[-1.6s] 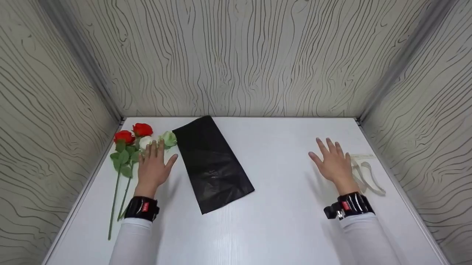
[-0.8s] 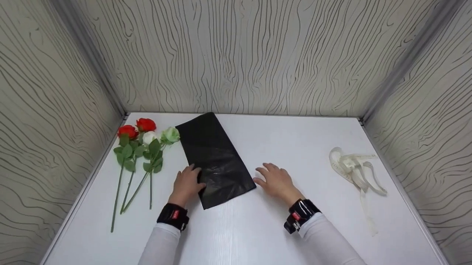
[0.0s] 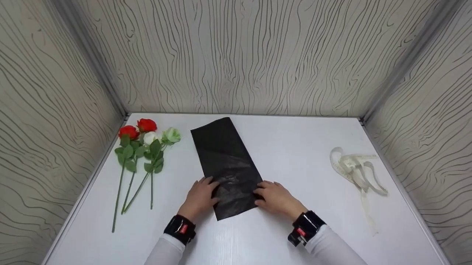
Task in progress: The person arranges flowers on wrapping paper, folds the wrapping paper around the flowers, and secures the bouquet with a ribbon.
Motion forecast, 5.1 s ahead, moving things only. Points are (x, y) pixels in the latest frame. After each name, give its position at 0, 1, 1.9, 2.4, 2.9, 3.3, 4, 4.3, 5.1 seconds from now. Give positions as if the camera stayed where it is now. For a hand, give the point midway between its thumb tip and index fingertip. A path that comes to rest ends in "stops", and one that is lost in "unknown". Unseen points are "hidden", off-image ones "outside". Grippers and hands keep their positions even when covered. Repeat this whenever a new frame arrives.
black wrapping paper: (226, 166) (243, 170) (244, 171) (243, 171) (243, 172) (253, 165) (258, 163) (259, 164) (246, 169)
left hand: (224, 196) (238, 205) (232, 195) (230, 199) (235, 204) (229, 203) (227, 202) (227, 202) (221, 192)
right hand: (260, 202) (241, 211) (242, 207) (250, 198) (269, 182) (302, 170) (323, 173) (292, 183) (282, 194)

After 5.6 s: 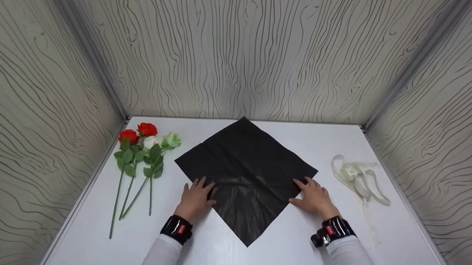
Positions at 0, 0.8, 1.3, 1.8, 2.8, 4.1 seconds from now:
red rose: (123, 166) (123, 166) (123, 166) (124, 166) (120, 167) (211, 140)
left hand: (221, 198) (213, 195) (153, 189) (124, 209) (118, 212) (217, 180)

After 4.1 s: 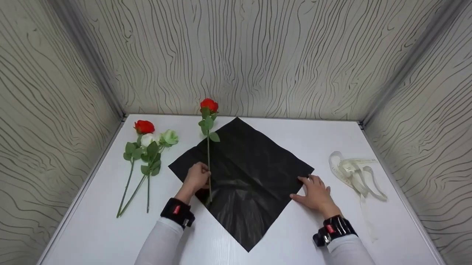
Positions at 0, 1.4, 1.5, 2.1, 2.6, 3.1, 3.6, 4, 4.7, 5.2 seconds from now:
red rose: (208, 138) (231, 138) stops
red rose: (134, 157) (134, 157) (134, 157) (134, 157) (134, 157) (134, 157) (134, 156) (134, 156) (127, 155) (131, 129)
left hand: (215, 177) (233, 172) (233, 172) (228, 167) (170, 169) (138, 185) (132, 191) (129, 198) (125, 197) (141, 178)

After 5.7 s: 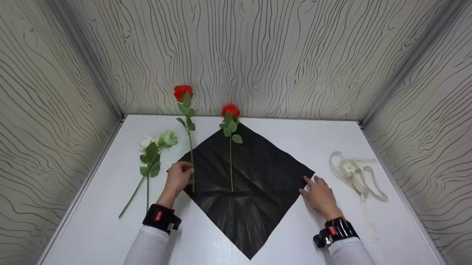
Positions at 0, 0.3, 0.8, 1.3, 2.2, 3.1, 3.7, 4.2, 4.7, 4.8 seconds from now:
red rose: (189, 128) (216, 135) (236, 134) (236, 134) (239, 141) stops
pale green rose: (150, 166) (150, 166) (150, 166) (150, 166) (150, 166) (150, 166) (150, 166) (151, 166) (150, 160) (150, 155)
left hand: (198, 173) (223, 176) (242, 173) (243, 173) (243, 178) (213, 168) (154, 175) (139, 199) (143, 192) (145, 188)

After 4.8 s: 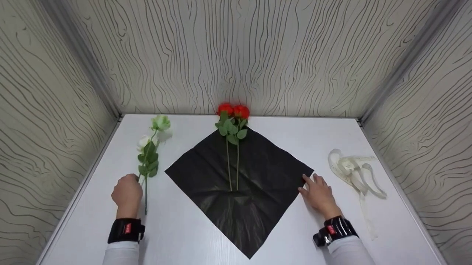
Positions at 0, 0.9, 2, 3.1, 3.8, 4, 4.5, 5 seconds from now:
pale green rose: (147, 155) (203, 136) (228, 143) (225, 147) stops
left hand: (144, 188) (211, 170) (238, 170) (230, 170) (157, 180) (148, 187) (149, 199) (152, 190)

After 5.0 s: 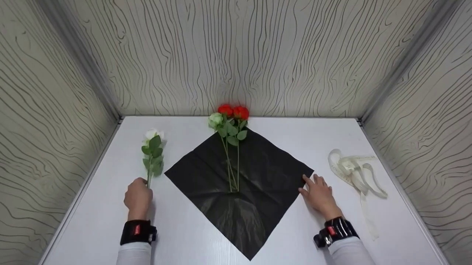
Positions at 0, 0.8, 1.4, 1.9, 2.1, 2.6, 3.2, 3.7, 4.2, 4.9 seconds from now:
white rose: (151, 160) (204, 135) (230, 137) (233, 143) stops
left hand: (152, 192) (211, 164) (235, 163) (240, 166) (240, 166) (228, 173) (214, 191) (217, 194) (216, 211) (216, 211)

